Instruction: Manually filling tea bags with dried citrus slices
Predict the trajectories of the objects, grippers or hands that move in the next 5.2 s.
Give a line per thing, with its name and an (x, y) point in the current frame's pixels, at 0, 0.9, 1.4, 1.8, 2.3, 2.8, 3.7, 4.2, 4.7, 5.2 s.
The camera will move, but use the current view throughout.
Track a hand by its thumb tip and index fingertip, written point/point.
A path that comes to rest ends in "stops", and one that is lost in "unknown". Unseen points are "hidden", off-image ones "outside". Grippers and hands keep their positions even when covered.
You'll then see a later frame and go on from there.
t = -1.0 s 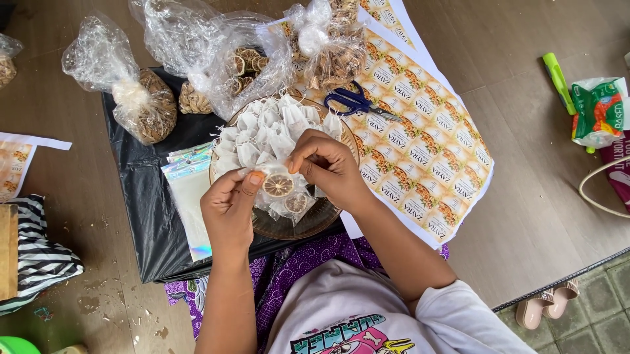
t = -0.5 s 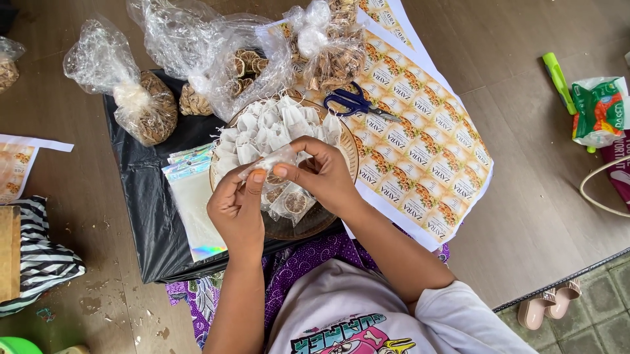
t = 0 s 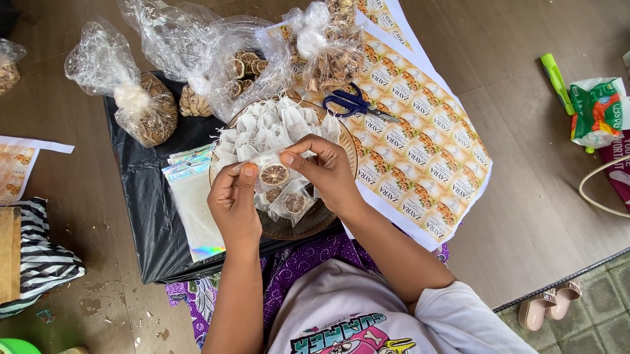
clear sachet with tea bag and dried citrus slice: (272, 172) (280, 177) (304, 208) (276, 195) (285, 190) (278, 189) (259, 195) (259, 190) (274, 167) (283, 160)
left hand: (248, 166)/(256, 168) (256, 173)/(259, 160) (290, 183)/(309, 188) (253, 173)/(273, 175) (268, 170)/(283, 167) (258, 173)/(274, 169) (230, 185)/(246, 178) (233, 180)/(250, 171) (250, 158)/(258, 148) (278, 166)/(274, 163)
right hand: (281, 155)/(281, 153) (285, 162)/(287, 159) (358, 114)/(351, 106) (370, 133)/(350, 103) (326, 122)/(317, 123) (317, 89)/(308, 82) (223, 113)/(211, 120) (238, 113)/(214, 118) (274, 155)/(276, 147) (283, 159)/(287, 140)

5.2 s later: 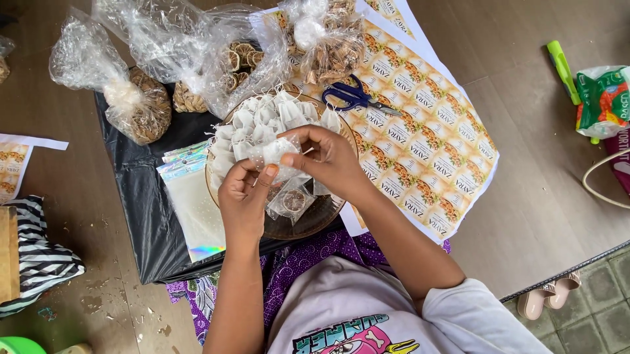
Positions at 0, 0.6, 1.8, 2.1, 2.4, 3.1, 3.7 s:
clear sachet with tea bag and dried citrus slice: (280, 161) (258, 157) (269, 163) (272, 166) (268, 167) (272, 166) (287, 148)
left hand: (275, 168)/(270, 164) (256, 169)/(251, 153) (262, 168)/(265, 157) (260, 169)/(267, 163) (257, 166)/(265, 167) (257, 166)/(261, 165) (239, 166)/(237, 152)
right hand: (280, 161)/(284, 140) (267, 182)/(260, 149) (281, 162)/(284, 155) (285, 160)/(287, 159) (286, 160)/(288, 162) (285, 160)/(287, 157) (298, 142)/(301, 141)

